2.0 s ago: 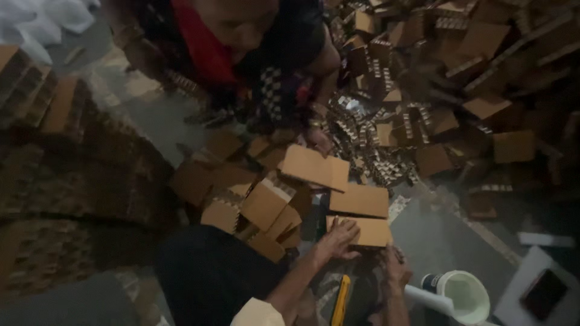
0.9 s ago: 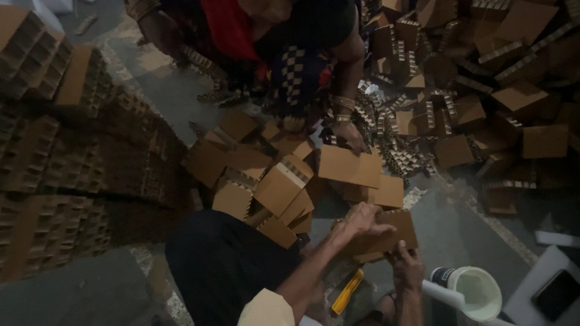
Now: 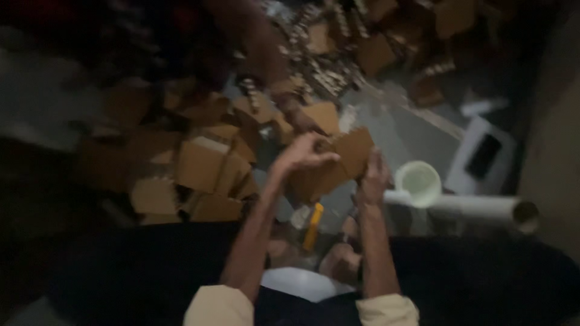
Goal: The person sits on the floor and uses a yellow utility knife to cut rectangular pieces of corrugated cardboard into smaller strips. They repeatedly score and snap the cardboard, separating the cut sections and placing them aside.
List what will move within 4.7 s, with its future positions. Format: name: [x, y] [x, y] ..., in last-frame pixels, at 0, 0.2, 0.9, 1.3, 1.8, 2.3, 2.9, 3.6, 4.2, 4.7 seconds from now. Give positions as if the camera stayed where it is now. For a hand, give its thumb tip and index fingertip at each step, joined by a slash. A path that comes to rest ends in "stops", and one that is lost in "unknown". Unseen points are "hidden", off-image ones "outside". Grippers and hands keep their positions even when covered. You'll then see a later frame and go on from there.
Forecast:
honeycomb cardboard piece: [332, 164] [334, 161] [328, 168] [330, 160] [333, 141] [135, 146] [140, 155] [155, 206] stops
honeycomb cardboard piece: [192, 108] [192, 108] [192, 108] [192, 108] [192, 108] [192, 108] [325, 139] [311, 136] [348, 101] [338, 134]
left hand: [337, 157]/[329, 141] [338, 158]/[329, 136] [350, 153]/[336, 149] [345, 174]/[352, 158] [325, 159]/[331, 112] [140, 172]/[98, 164] [132, 169]/[123, 166] [286, 132]/[280, 135] [340, 141]/[327, 124] [318, 131]/[309, 136]
right hand: [378, 149]/[366, 143] [386, 147]/[369, 143] [345, 158]/[349, 141] [379, 136]/[371, 141] [393, 123]/[410, 113] [356, 145]/[364, 140] [333, 135]/[353, 124] [320, 124]/[338, 112] [379, 125]/[378, 112] [364, 127]/[363, 117]

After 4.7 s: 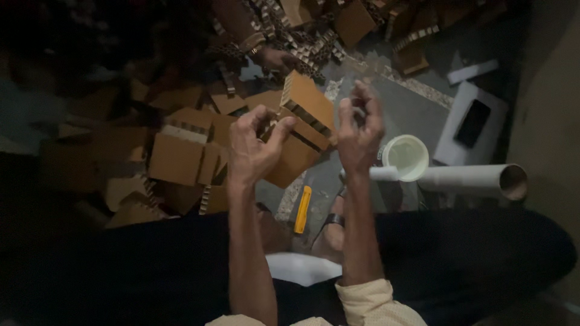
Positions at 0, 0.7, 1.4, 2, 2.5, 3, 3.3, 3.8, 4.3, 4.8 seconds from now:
honeycomb cardboard piece: [297, 129] [273, 124] [134, 167] hidden hidden hidden [88, 151] stops
honeycomb cardboard piece: [265, 101] [265, 101] [265, 101] [265, 101] [265, 101] [265, 74] [265, 73] [263, 42] hidden hidden
left hand: [291, 118]/[283, 123] [268, 144]/[262, 113] [120, 169]/[100, 152] [248, 104]/[228, 97] [263, 113]/[250, 110] [268, 115]/[246, 111] [263, 110]/[255, 111] [259, 90]/[252, 93] [282, 132]/[257, 134] [289, 130]/[271, 118]
right hand: [341, 109]/[340, 97] [379, 83]/[367, 84] [309, 120]/[319, 103] [312, 130]/[334, 108] [302, 123]/[323, 91] [298, 116]/[317, 77] [299, 96]/[310, 84] [315, 70]/[323, 57] [324, 115]/[343, 95] [318, 118]/[314, 110]

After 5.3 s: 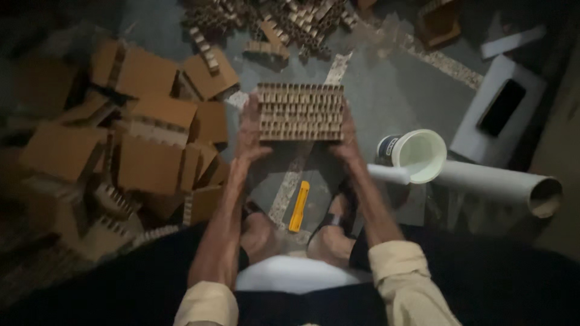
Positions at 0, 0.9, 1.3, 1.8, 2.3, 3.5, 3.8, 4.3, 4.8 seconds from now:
yellow utility knife: [299, 206] [299, 206] [299, 206] [299, 206] [299, 206] [299, 206] [294, 205] [336, 162] [334, 164]
stack of honeycomb cardboard pieces: [300, 112] [298, 116] [296, 119] [296, 120] [295, 119] [284, 126] [285, 127] stops
left hand: [278, 151]/[257, 99] [272, 149]/[257, 103] [278, 149]/[259, 101] [259, 105]/[257, 104] [259, 110]/[255, 98] [269, 123]/[248, 126] [269, 124]/[253, 132] [271, 119]/[252, 117] [280, 141]/[255, 110]
right hand: [321, 139]/[336, 101] [321, 143]/[329, 123] [317, 150]/[328, 116] [309, 147]/[322, 123] [306, 148]/[318, 121] [306, 166]/[328, 159] [295, 181]/[302, 178] [311, 140]/[322, 141] [313, 142]/[317, 144]

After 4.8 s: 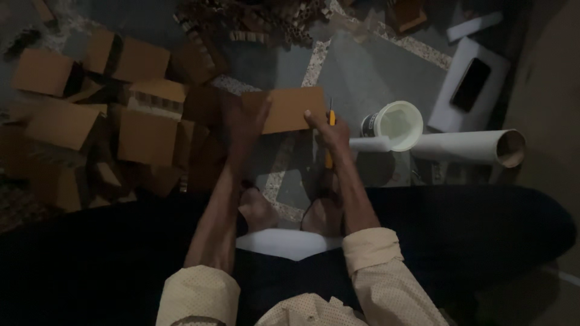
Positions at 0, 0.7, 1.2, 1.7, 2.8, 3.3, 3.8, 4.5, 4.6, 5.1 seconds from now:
yellow utility knife: [331, 134] [295, 114] [287, 111] [273, 128] hidden [304, 175] [304, 144] [313, 141] stops
stack of honeycomb cardboard pieces: [283, 110] [287, 117] [289, 115] [282, 131] [287, 140] [283, 141] [295, 132] stops
left hand: [278, 117]/[252, 89] [282, 133]/[278, 92] [282, 131]/[279, 103] [271, 137]/[272, 105] [282, 136]/[293, 121] [280, 132]/[271, 121] [293, 149]/[292, 108] [290, 138]/[302, 117] [287, 155]/[297, 120] [290, 157]/[297, 120]
right hand: [309, 114]/[313, 118] [299, 116]/[305, 100] [291, 119]/[293, 119] [282, 125]/[284, 118] [242, 118]/[242, 119] [310, 154]/[308, 154] [301, 147]/[307, 127] [307, 147]/[312, 127] stops

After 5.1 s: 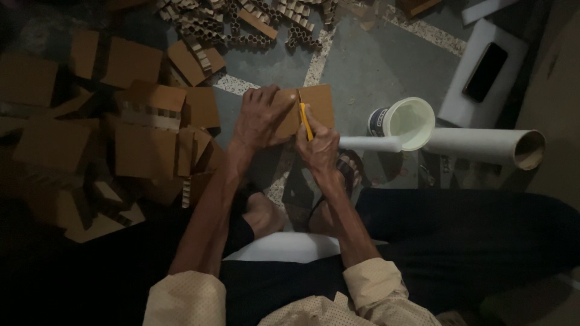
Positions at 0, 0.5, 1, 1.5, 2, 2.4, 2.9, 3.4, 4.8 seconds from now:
yellow utility knife: [305, 121] [305, 120] [304, 112] [306, 129] [309, 149] [309, 151] [317, 150] [305, 116] [346, 145]
left hand: [286, 137]/[293, 97] [284, 139]/[291, 99] [287, 140]/[293, 96] [284, 139]/[283, 90] [283, 135]/[283, 88] [285, 137]/[284, 87] [282, 134]/[283, 87] [284, 137]/[283, 88] [286, 134]/[275, 78]
right hand: [305, 125]/[309, 104] [304, 125]/[308, 106] [304, 113]/[305, 95] [308, 134]/[307, 113] [308, 155]/[309, 131] [310, 158]/[311, 136] [315, 160]/[320, 138] [304, 118]/[307, 97] [333, 145]/[342, 139]

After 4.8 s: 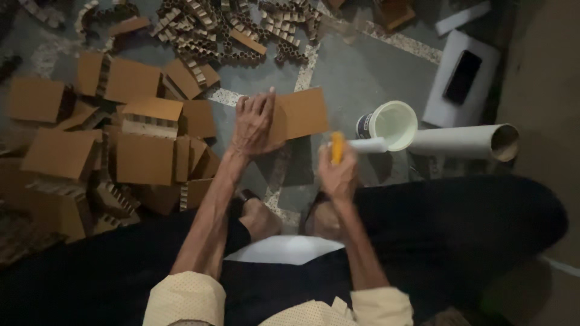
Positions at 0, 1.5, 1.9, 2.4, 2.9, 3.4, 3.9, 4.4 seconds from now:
yellow utility knife: [337, 149] [293, 151] [343, 125] [325, 118] [329, 123] [331, 120] [291, 111] [289, 108]
honeycomb cardboard piece: [286, 114] [272, 153] [294, 152] [146, 115] [50, 44] stops
left hand: [282, 140]/[270, 88] [275, 176]/[279, 165] [285, 175]/[285, 158] [130, 145]/[93, 144] [276, 130]/[245, 92] [269, 131]/[264, 89] [269, 127]/[266, 89] [271, 126]/[267, 91]
right hand: [325, 149]/[334, 144] [283, 153]/[283, 138] [329, 120]/[321, 134] [303, 104]/[304, 106] [318, 132]/[330, 122] [322, 121]/[326, 119] [296, 120]/[289, 103] [291, 118]/[287, 101]

